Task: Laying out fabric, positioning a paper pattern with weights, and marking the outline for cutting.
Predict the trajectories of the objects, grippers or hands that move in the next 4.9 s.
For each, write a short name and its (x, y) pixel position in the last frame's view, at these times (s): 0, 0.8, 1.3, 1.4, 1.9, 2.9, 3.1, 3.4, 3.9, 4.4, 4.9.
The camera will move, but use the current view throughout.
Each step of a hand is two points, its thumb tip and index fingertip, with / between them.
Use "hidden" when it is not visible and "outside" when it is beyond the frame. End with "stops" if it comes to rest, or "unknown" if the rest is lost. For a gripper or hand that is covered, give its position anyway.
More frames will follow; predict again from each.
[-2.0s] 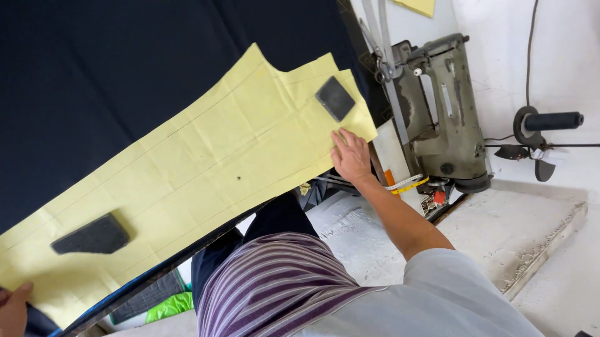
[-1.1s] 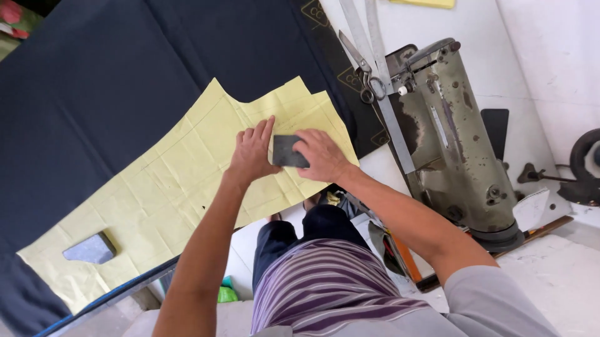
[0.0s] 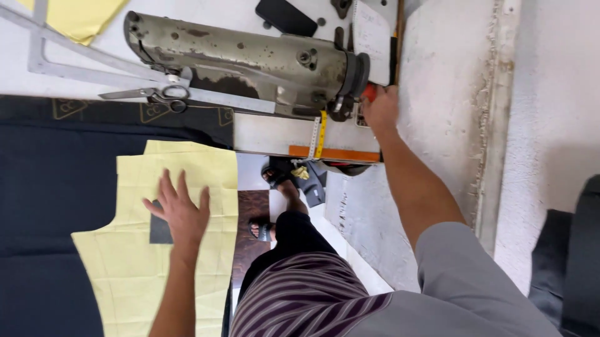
long black straightedge bar: (393, 66) (393, 66) (392, 102) (394, 101) (393, 117) (342, 156) (204, 174) (196, 180) (195, 164) (190, 155) (186, 154)
red tailor's chalk: (369, 92) hidden hidden hidden hidden hidden hidden hidden (253, 139) (193, 124) (186, 130)
left hand: (205, 188)/(183, 172) (213, 288)/(207, 282) (210, 270)/(206, 261) (212, 273)/(208, 264) (221, 274)/(220, 265) (212, 265)/(207, 254) (202, 244)/(185, 236) (192, 197)/(153, 194) (206, 159)/(156, 155) (199, 150)/(153, 150) (197, 149)/(151, 151)
right hand: (365, 97)/(377, 89) (381, 160)/(374, 174) (385, 157)/(381, 170) (386, 148)/(381, 162) (380, 173)/(378, 181) (337, 214)/(336, 217) (281, 203)/(280, 204) (260, 189)/(272, 179) (244, 134)/(243, 133) (194, 127)/(185, 119) (183, 131)/(183, 126)

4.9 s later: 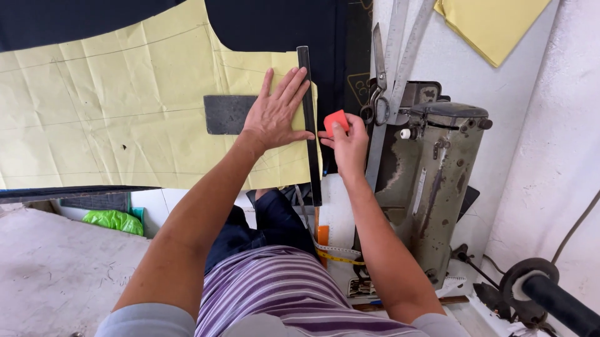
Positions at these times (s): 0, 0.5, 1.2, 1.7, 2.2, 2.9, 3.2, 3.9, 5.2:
long black straightedge bar: (309, 126) (309, 120) (305, 109) (304, 119) (306, 124) (307, 128) (305, 131) (220, 106) (238, 43)
red tailor's chalk: (336, 123) (330, 127) (320, 71) (335, 61) (329, 111) (332, 148) (335, 197) (318, 150) (227, 35)
left hand: (317, 140)/(309, 82) (318, 138)/(309, 80) (316, 137)/(309, 79) (316, 139)/(309, 80) (316, 145)/(310, 80) (319, 146)/(310, 80) (319, 147)/(309, 82) (267, 110)/(222, 75) (278, 62)/(220, 50)
right hand: (336, 123)/(340, 117) (324, 128)/(325, 124) (316, 73)/(318, 70) (337, 59)/(332, 61) (325, 115)/(323, 123) (327, 147)/(328, 154) (339, 196)/(338, 200) (314, 144)/(315, 150) (227, 39)/(224, 35)

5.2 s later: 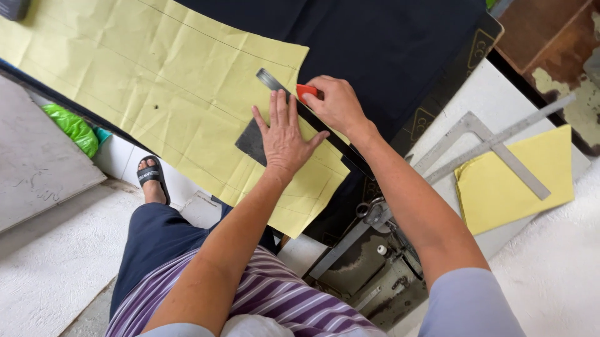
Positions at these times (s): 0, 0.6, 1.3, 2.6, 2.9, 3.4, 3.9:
long black straightedge bar: (319, 124) (318, 120) (320, 118) (303, 114) stops
red tailor's chalk: (307, 93) (303, 94) (367, 103) (318, 72) (309, 71) (301, 78) (325, 102)
left hand: (328, 134)/(293, 95) (330, 132)/(291, 98) (320, 128)/(292, 100) (296, 69)/(279, 69) stops
right hand: (304, 95)/(304, 90) (303, 94)/(303, 96) (369, 110)/(368, 109) (317, 70)/(318, 71) (305, 66)/(308, 72) (299, 74)/(306, 87) (320, 97)/(330, 104)

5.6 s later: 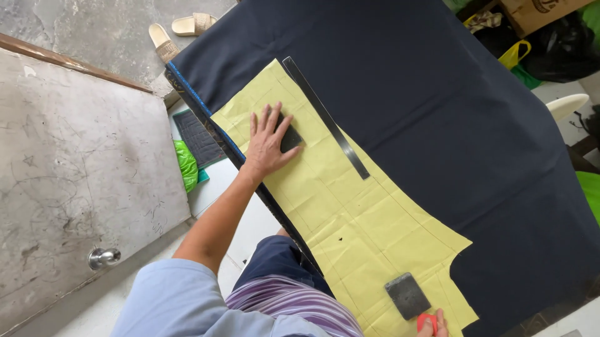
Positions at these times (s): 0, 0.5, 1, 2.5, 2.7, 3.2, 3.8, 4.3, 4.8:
irregular tapered dark pattern weight: (286, 134) (259, 115) stops
long black straightedge bar: (326, 118) (326, 118) (308, 118) (289, 103) (289, 104) (291, 102) (291, 102) (343, 154) (343, 155)
red tailor's chalk: hidden hidden (426, 318) (283, 67) (274, 54) (274, 53) (325, 112) (328, 113) (380, 167)
left hand: (302, 149)/(292, 117) (335, 129)/(318, 91) (316, 148)/(321, 122) (298, 111)/(271, 79) (298, 112)/(271, 79) (302, 112)/(269, 78) (306, 112)/(274, 81) (360, 169)/(327, 137) (361, 168)/(328, 138)

